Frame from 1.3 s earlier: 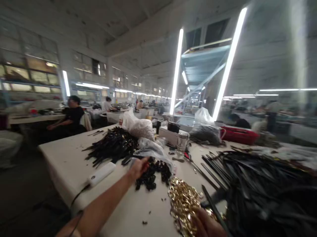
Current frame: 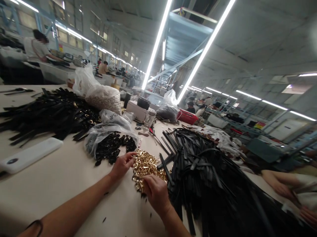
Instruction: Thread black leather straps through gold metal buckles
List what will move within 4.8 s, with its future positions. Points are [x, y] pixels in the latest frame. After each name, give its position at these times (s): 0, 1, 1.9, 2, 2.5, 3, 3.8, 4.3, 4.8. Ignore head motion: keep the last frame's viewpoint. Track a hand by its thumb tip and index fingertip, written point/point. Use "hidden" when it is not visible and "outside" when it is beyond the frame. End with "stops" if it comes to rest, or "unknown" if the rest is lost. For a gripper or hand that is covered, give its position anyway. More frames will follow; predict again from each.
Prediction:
black leather strap: [165, 169] [162, 165] [154, 176] [154, 177] [154, 180] [158, 175] [150, 176] [160, 173] [160, 173]
left hand: [135, 159]/[137, 155] [142, 163]/[142, 161] [146, 169]/[145, 160] [146, 169]/[146, 160] [148, 177]/[149, 176] [140, 162]/[140, 168] [147, 170]/[143, 176] [133, 152]/[131, 161] [136, 160]/[134, 170]
right hand: [146, 181]/[142, 180] [166, 167]/[164, 166] [151, 176]/[150, 173] [151, 176]/[151, 175] [151, 178]/[152, 181] [158, 175]/[158, 178] [150, 177]/[150, 176] [160, 172]/[159, 175] [159, 173]/[159, 174]

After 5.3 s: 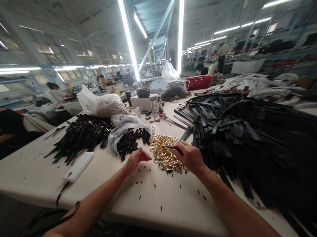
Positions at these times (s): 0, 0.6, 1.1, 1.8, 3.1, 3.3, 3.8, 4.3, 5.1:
black leather strap: [175, 149] [177, 148] [178, 149] [177, 149] [177, 149] [176, 148] [174, 150] [168, 157] [168, 157]
left hand: [142, 148]/[149, 158] [180, 195]/[192, 215] [165, 171]/[166, 177] [170, 166]/[176, 167] outside outside/[225, 234] [175, 205]/[181, 200] [134, 149]/[135, 148] [143, 145]/[143, 145]
right hand: [173, 149]/[175, 150] [174, 149]/[175, 148] [174, 149]/[175, 149] [174, 150]/[174, 149] [174, 150]/[174, 149] [173, 150]/[174, 149] [173, 152]/[173, 151] [169, 156]/[170, 158] [170, 157]/[171, 158]

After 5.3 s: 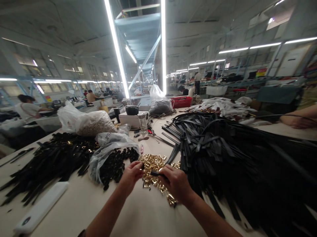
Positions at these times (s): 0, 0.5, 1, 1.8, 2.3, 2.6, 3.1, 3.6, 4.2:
black leather strap: [158, 174] [157, 173] [156, 176] [154, 175] [163, 178] [178, 178] [176, 177] stops
small black keeper loop: [142, 165] [151, 173] [152, 176] [155, 176] [158, 177] [170, 163] [168, 162] [167, 164] [165, 166]
left hand: [141, 164]/[141, 164] [149, 170]/[148, 170] [151, 171]/[150, 172] [155, 174]/[153, 174] [154, 173]/[154, 179] [145, 168]/[142, 172] [128, 170]/[129, 170] [147, 180]/[146, 181] [145, 172]/[143, 175]
right hand: [159, 176]/[160, 178] [160, 174]/[161, 175] [158, 177]/[160, 180] [158, 179]/[154, 169] [162, 179]/[163, 181] [171, 166]/[170, 167] [169, 163]/[171, 168] [168, 164]/[170, 170] [166, 165]/[168, 170]

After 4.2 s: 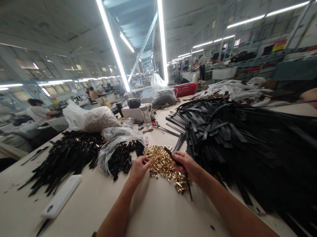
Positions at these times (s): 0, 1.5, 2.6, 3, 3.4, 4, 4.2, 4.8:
black leather strap: [181, 167] [172, 171] [163, 162] [167, 162] [165, 162] stops
gold metal buckle: [150, 161] [151, 159] [158, 160] [162, 161] [161, 162] [161, 162] [161, 162] [155, 162]
small black keeper loop: [171, 155] [163, 162] hidden hidden hidden hidden hidden [164, 165]
left hand: [151, 162]/[150, 165] [150, 157]/[150, 157] [156, 160]/[154, 160] [162, 168]/[160, 160] [160, 166]/[160, 163] [159, 165]/[158, 163] [161, 166]/[159, 164] [154, 160]/[153, 161]
right hand: [172, 155]/[174, 159] [163, 162]/[167, 166] [165, 165]/[164, 164] [163, 163]/[162, 164] [160, 162]/[163, 166] [161, 163]/[162, 168] [161, 163]/[163, 168] [168, 168]/[168, 172]

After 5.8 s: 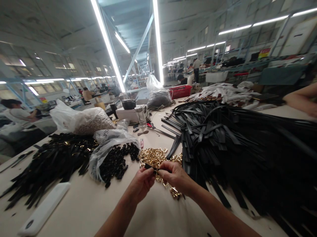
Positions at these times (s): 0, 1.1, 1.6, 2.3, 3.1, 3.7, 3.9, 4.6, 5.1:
black leather strap: [157, 170] [159, 173] [172, 174] [157, 158] [162, 146] [159, 150] [158, 151] [156, 154] [156, 156]
gold metal buckle: [156, 171] [158, 174] [154, 174] [156, 168] [165, 160] [163, 162] [163, 163] [159, 167] [158, 167]
small black keeper loop: hidden hidden [165, 172] [157, 154] [163, 151] [160, 154] [160, 155] [157, 156] [157, 158]
small black keeper loop: hidden hidden hidden hidden hidden hidden [133, 159] [152, 166] [152, 166]
left hand: [154, 168]/[153, 167] [158, 173]/[159, 166] [155, 176]/[152, 174] [156, 170]/[157, 171] [126, 153]/[127, 154] [132, 162]/[134, 160] [134, 161]/[133, 162] [153, 167]/[152, 164] [152, 165]/[152, 163]
right hand: [158, 172]/[159, 175] [159, 174]/[164, 179] [167, 161]/[163, 167] [155, 174]/[152, 167] [163, 161]/[160, 164] [161, 162]/[163, 167] [161, 163]/[163, 168] [158, 166]/[159, 170] [158, 167]/[158, 171]

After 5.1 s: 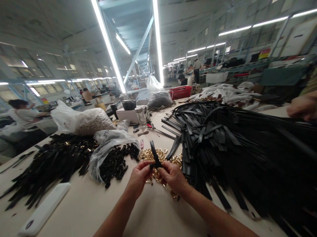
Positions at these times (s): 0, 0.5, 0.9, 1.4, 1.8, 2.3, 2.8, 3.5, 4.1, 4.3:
black leather strap: [156, 156] [152, 157] [153, 159] [153, 157] [151, 158] [146, 161] [147, 161] [147, 163] [151, 163] [149, 165]
small black keeper loop: [152, 167] [153, 167] [157, 170] [158, 171] [157, 167] [156, 167] [157, 166] [156, 170] [159, 167] [157, 169]
left hand: [152, 166]/[152, 163] [152, 166]/[152, 165] [157, 171]/[156, 170] [159, 173]/[158, 171] [153, 165]/[152, 167] [154, 165]/[155, 165] [156, 167]/[158, 164] stops
right hand: [158, 168]/[158, 171] [157, 169]/[159, 175] [160, 174]/[160, 178] [156, 179]/[154, 176] [157, 169]/[158, 174] [158, 170]/[159, 177] unknown

